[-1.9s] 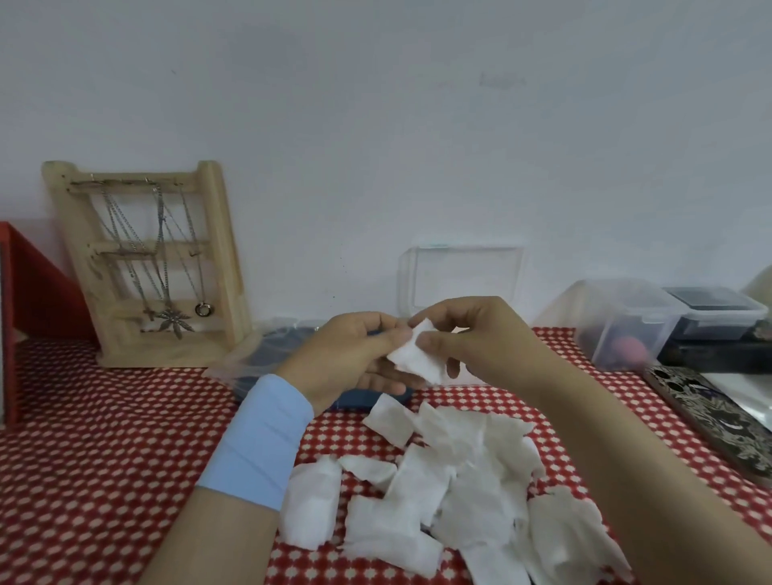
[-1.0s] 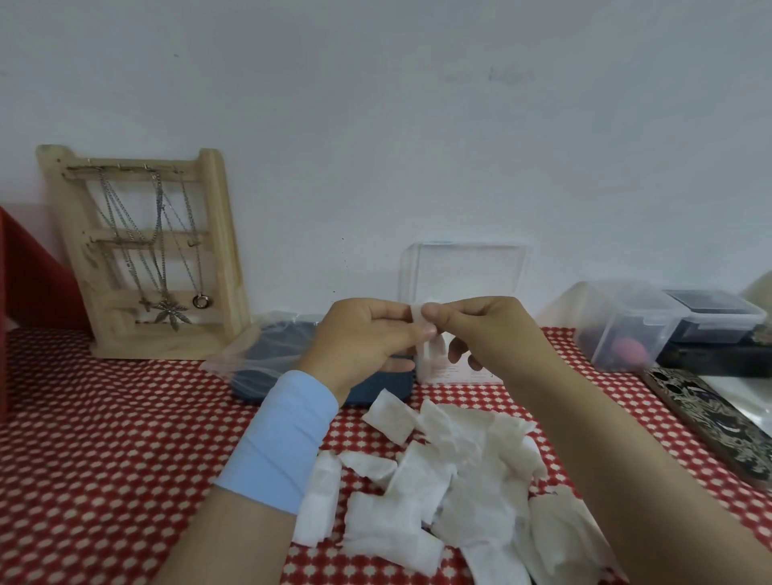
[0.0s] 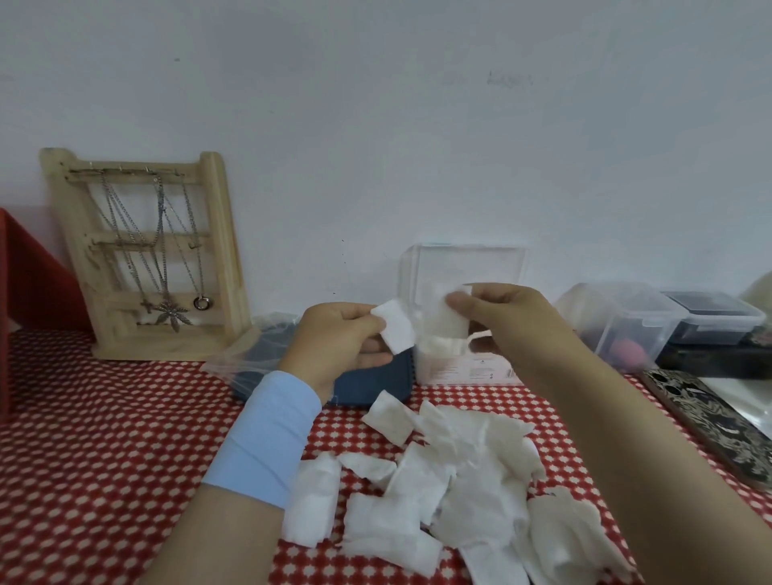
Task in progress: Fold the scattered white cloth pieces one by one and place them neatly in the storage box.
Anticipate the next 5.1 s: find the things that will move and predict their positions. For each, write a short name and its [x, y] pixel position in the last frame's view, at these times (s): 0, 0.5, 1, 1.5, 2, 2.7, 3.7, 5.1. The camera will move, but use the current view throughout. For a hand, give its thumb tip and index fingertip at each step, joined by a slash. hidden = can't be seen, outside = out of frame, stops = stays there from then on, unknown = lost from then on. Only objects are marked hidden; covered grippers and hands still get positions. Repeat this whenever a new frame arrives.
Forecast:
stack of white cloth squares: [394, 326] [425, 345] [385, 337] [356, 326] [381, 330] [416, 331] [425, 333] [387, 330]
flat white cloth square: [390, 417] [390, 417] [390, 417] [381, 419] [405, 317] hidden hidden hidden
thin white cloth square: hidden hidden hidden hidden [446, 423] [446, 423] [435, 330] hidden
ragged white cloth piece: hidden hidden hidden hidden [426, 444] [426, 444] [426, 444] [407, 433]
left hand: [383, 323]/[388, 316] [405, 338]/[415, 331] [380, 346]/[379, 327] [343, 315]/[347, 318] [377, 311]/[383, 314] [415, 339]/[415, 322] [411, 321]/[423, 327] [380, 329]/[385, 322]
right hand: [449, 298]/[442, 308] [426, 334]/[433, 337] [412, 345]/[414, 352] [386, 413]/[414, 396] [415, 312]/[421, 324] [425, 321]/[431, 301] [437, 321]/[436, 324] [408, 406]/[393, 418]

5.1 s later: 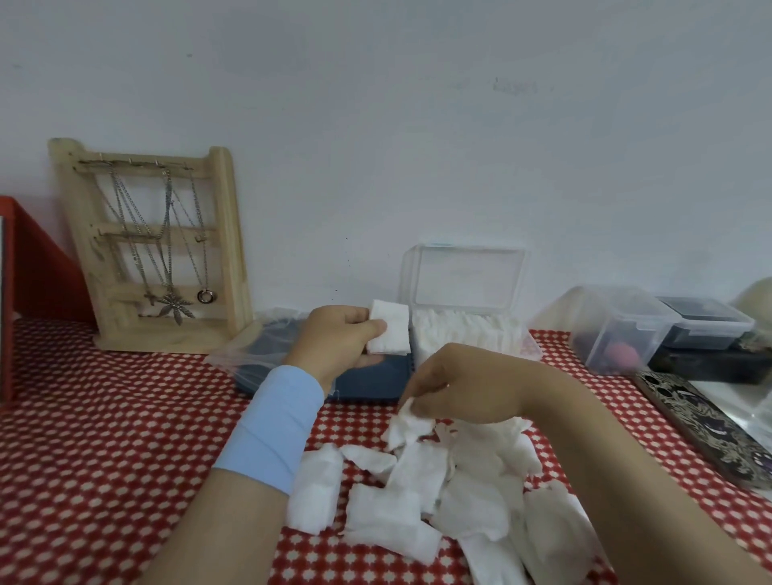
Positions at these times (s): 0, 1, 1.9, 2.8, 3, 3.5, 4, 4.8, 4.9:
stack of white cloth squares: [390, 327] [395, 319] [424, 329] [428, 331] [427, 326] [412, 330] [437, 327] [412, 319] [416, 327]
ragged white cloth piece: [408, 427] [424, 341] [431, 321] [432, 325] [432, 320] [456, 291] [441, 316] [487, 292] [466, 286]
left hand: [383, 326]/[388, 319] [407, 333]/[404, 319] [411, 314]/[417, 319] [415, 326]/[419, 329] [413, 320]/[419, 322] [406, 319]/[408, 323] [419, 310]/[432, 316] [401, 314]/[404, 317] [407, 316]/[408, 318]
right hand: [409, 401]/[395, 412] [432, 312]/[437, 321] [441, 307]/[442, 313] [455, 298]/[443, 315] [452, 298]/[440, 317] [479, 269]/[468, 290] [461, 285]/[450, 305] [499, 264]/[488, 277] [488, 261]/[477, 277]

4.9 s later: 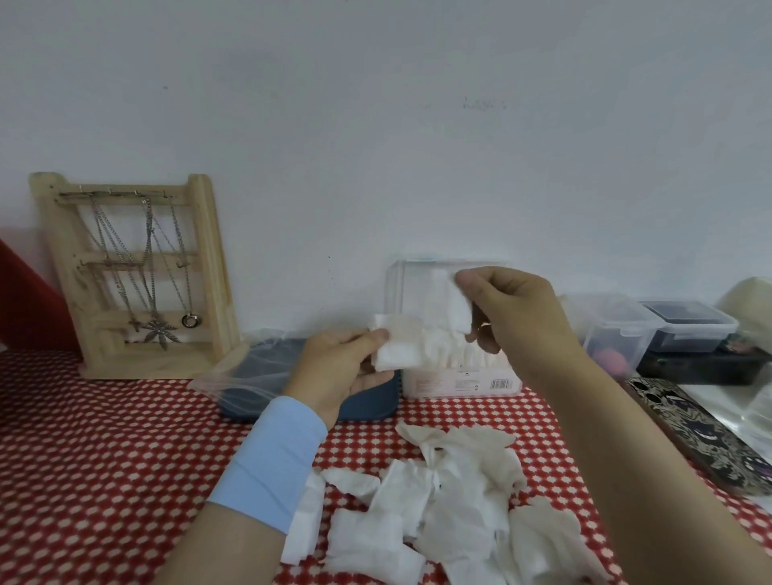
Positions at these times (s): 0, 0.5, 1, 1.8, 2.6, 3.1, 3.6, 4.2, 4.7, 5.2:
stack of white cloth squares: [397, 344] [419, 349] [410, 353] [446, 342] [427, 350] hidden hidden hidden hidden hidden
ragged white cloth piece: [443, 302] [423, 345] hidden hidden hidden hidden hidden hidden hidden hidden
layered white cloth squares: [480, 441] [480, 441] [480, 441] [480, 441] [480, 441] [480, 441] [467, 393] [431, 357] [422, 337] [422, 325]
left hand: [387, 333]/[389, 335] [402, 315]/[415, 332] [403, 357]/[414, 334] [422, 354]/[425, 337] [424, 349]/[421, 323] [443, 353]/[443, 331] [449, 348]/[447, 375] [419, 342]/[428, 347] [383, 307]/[404, 337] [391, 317]/[397, 318]
right hand: [463, 276]/[453, 293] [425, 314]/[426, 326] [419, 342]/[414, 317] [458, 339]/[464, 335] [451, 346]/[447, 361] [472, 377]/[477, 386] [463, 375]/[453, 366] [436, 362]/[437, 349] [431, 331]/[421, 338] [447, 319]/[439, 326]

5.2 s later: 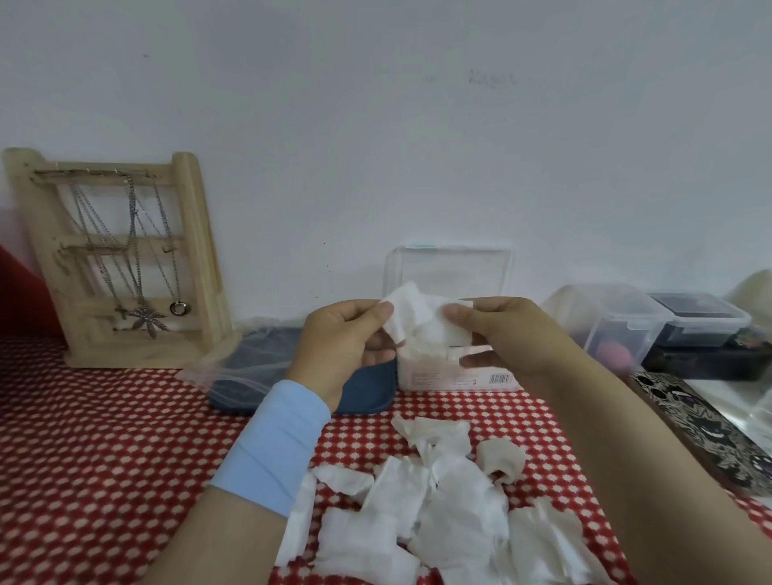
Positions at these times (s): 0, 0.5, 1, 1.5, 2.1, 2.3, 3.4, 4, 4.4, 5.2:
layered white cloth squares: [421, 316] [426, 341] [427, 351] [433, 341] [424, 339] [407, 340] [412, 343] [419, 338] [424, 342] [413, 344]
curled white cloth piece: [501, 458] [501, 458] [501, 458] [501, 458] [501, 458] [501, 458] [435, 335] [423, 337] [426, 341] hidden
left hand: [388, 307]/[394, 309] [406, 332]/[423, 331] [421, 343]/[426, 344] [423, 340]/[431, 337] [420, 333]/[424, 328] [400, 330]/[403, 330] [427, 351]/[414, 326] [402, 321]/[414, 321] [407, 308]/[418, 323] [409, 336]/[413, 330]
right hand: [447, 311]/[438, 318] [432, 333]/[430, 318] [432, 330]/[427, 325] [436, 341]/[437, 318] [437, 359]/[434, 351] [455, 377]/[451, 379] [429, 329]/[427, 325] [416, 346]/[427, 349] [422, 334]/[438, 342] [477, 433]/[473, 417]

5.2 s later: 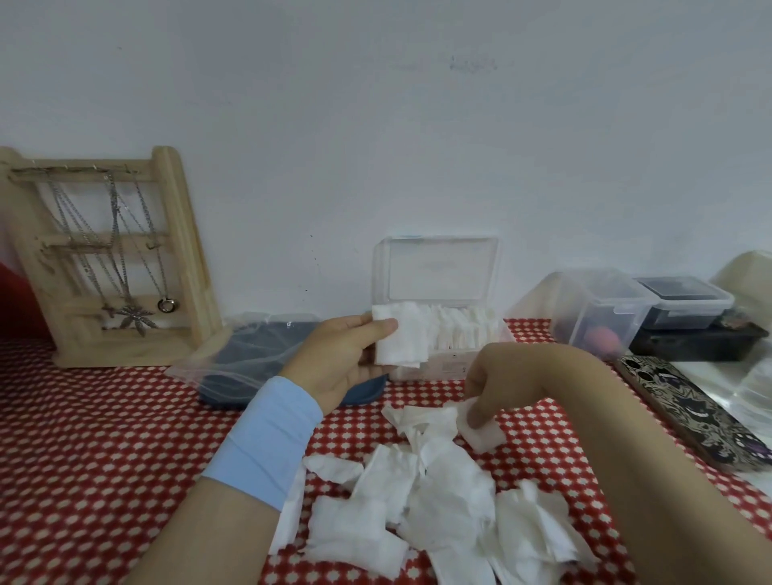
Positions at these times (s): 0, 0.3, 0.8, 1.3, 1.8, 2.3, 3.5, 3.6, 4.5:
layered white cloth squares: [401, 334] [404, 341] [414, 341] [422, 342] [426, 347] [454, 304] [428, 330] [429, 336] hidden
small white cloth piece: [481, 427] [434, 339] [418, 339] [423, 341] hidden hidden hidden hidden hidden
wrinkled white cloth square: [431, 421] [431, 421] [431, 421] [431, 421] [431, 421] [431, 421] [431, 421] [431, 421] [412, 361]
left hand: [396, 326]/[400, 320] [404, 335]/[404, 326] [425, 335]/[424, 329] [408, 335]/[418, 329] [425, 354]/[420, 314] [440, 324]/[432, 332] [426, 340]/[418, 303] [435, 355]/[425, 312] [423, 318]/[416, 342]
right hand: [465, 419]/[462, 404] [434, 336]/[435, 339] [420, 332]/[425, 339] [423, 323]/[419, 314] [428, 339]/[423, 341] [463, 296]/[464, 301] [461, 334]/[460, 338] [445, 334]/[451, 335] [414, 344]/[409, 361]

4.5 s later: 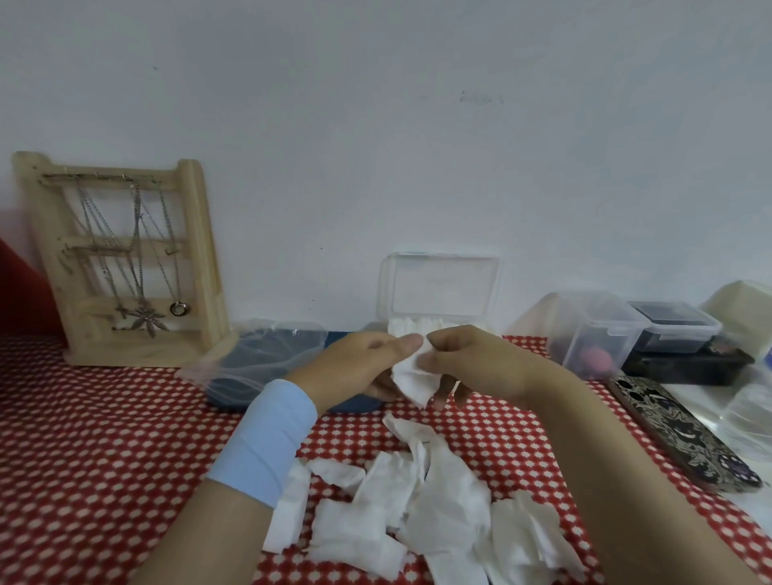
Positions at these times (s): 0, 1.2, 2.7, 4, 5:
wrinkled white cloth square: [415, 373] [408, 337] [379, 350] [383, 342] [402, 355]
narrow creased white cloth piece: [410, 428] [410, 428] [402, 428] [407, 343] [417, 345]
left hand: [429, 332]/[419, 355] [375, 330]/[380, 325] [382, 350]/[383, 343] [400, 350]/[397, 339] [394, 340]/[401, 340]
right hand: [418, 356]/[412, 372] [431, 332]/[418, 336] [409, 432]/[411, 420] [405, 362]/[406, 323] [421, 304]/[419, 332]

